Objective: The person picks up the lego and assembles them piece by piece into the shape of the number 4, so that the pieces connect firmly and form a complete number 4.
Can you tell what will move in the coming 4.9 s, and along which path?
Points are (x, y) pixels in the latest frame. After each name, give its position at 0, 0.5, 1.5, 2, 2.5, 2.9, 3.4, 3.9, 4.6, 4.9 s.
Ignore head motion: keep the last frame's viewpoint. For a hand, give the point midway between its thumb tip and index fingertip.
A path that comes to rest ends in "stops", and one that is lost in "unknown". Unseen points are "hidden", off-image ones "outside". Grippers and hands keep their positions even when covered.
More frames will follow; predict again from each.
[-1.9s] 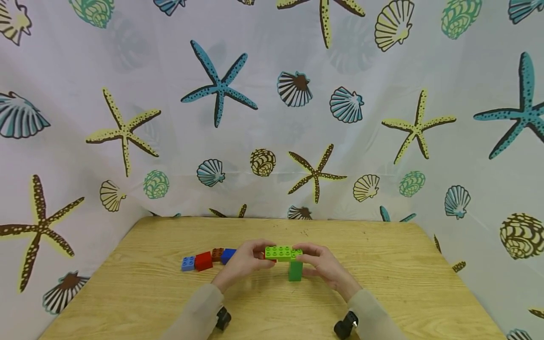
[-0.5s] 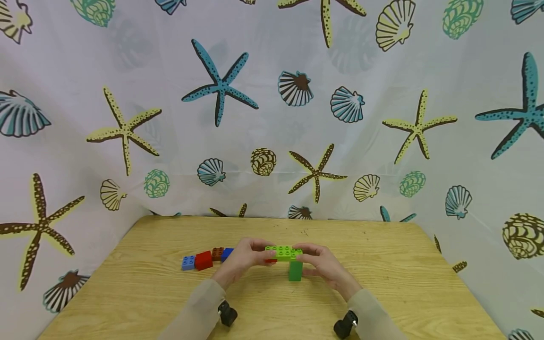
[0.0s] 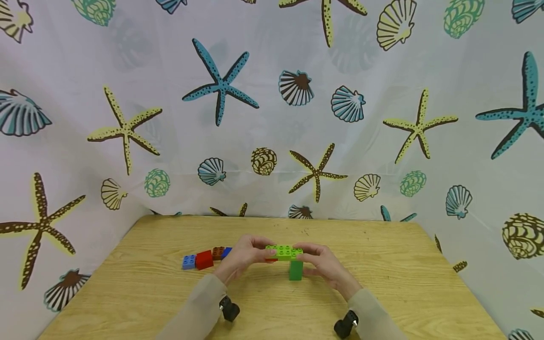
small lime green lego piece: hidden (246, 266) (244, 262) (245, 264) (245, 267) (248, 255) (252, 246) (263, 239) (278, 237) (284, 240)
left hand: (263, 241) (257, 234) (238, 253) (236, 256) (237, 255) (241, 247) (246, 238) (256, 230) (269, 229) (272, 232)

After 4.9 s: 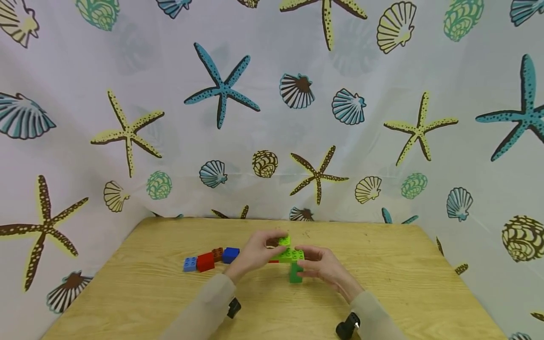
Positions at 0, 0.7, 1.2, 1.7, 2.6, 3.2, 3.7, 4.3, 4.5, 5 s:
small lime green lego piece: (285, 242) (295, 248) (296, 251) stops
left hand: (273, 233) (281, 239) (283, 244) (282, 245) (282, 246) (283, 246) (282, 245) (268, 234) (260, 231) (245, 230)

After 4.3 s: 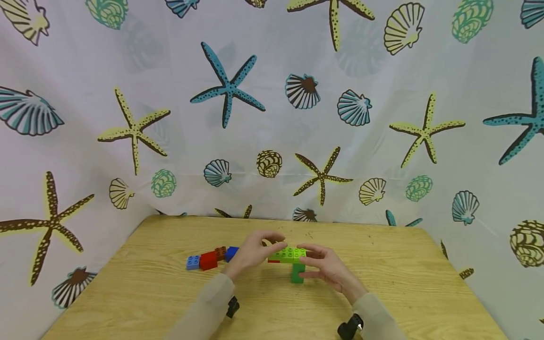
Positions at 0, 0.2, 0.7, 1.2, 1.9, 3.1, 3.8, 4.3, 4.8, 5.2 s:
dark blue lego brick: (231, 253) (231, 253) (231, 253) (231, 253) (236, 254) (240, 241) (252, 236) (263, 238) (267, 234) (273, 233)
left hand: (271, 234) (264, 231) (248, 230) (236, 237) (229, 243) (234, 233) (246, 231) (256, 234) (259, 226) (263, 224)

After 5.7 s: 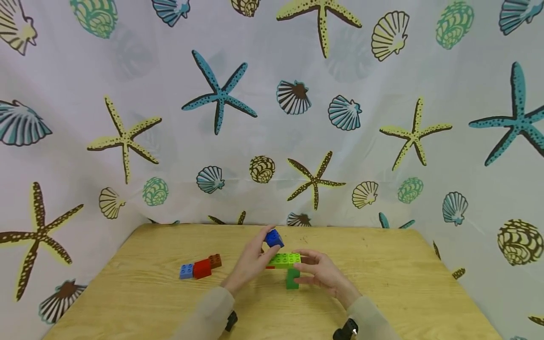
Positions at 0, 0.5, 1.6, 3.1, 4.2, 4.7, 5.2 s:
dark blue lego brick: (274, 239) (288, 245) (294, 250) stops
left hand: (264, 228) (276, 234) (281, 239) (282, 241) (279, 241) (269, 238) (249, 233)
right hand: (277, 248) (279, 247) (278, 248) (278, 248) (280, 239) stops

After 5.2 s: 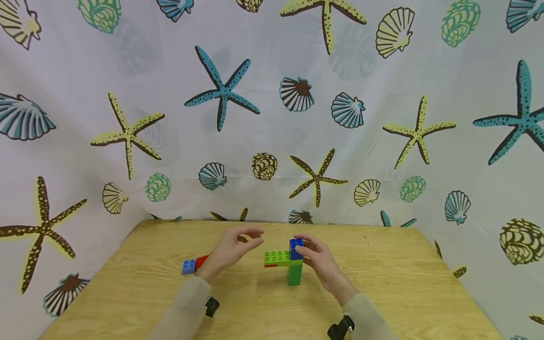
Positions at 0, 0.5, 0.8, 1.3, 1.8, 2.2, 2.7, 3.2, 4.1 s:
red lego brick: (201, 262) (201, 262) (201, 262) (201, 262) (205, 263) (206, 263) (212, 243) (223, 236) (234, 228)
left hand: (251, 230) (237, 227) (227, 229) (209, 239) (200, 252) (200, 254) (206, 234) (215, 226) (224, 220)

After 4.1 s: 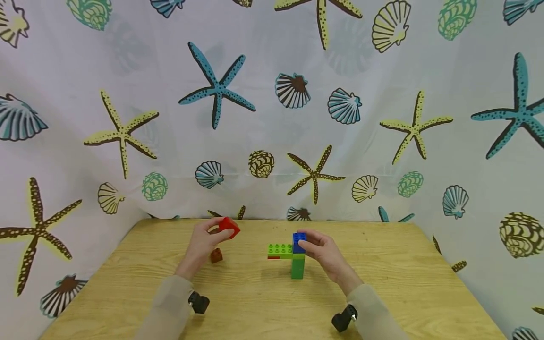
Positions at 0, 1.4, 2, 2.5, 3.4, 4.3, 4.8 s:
red lego brick: (229, 228) (259, 241) (265, 240) (271, 241) stops
left hand: (221, 218) (250, 231) (256, 231) (261, 231) stops

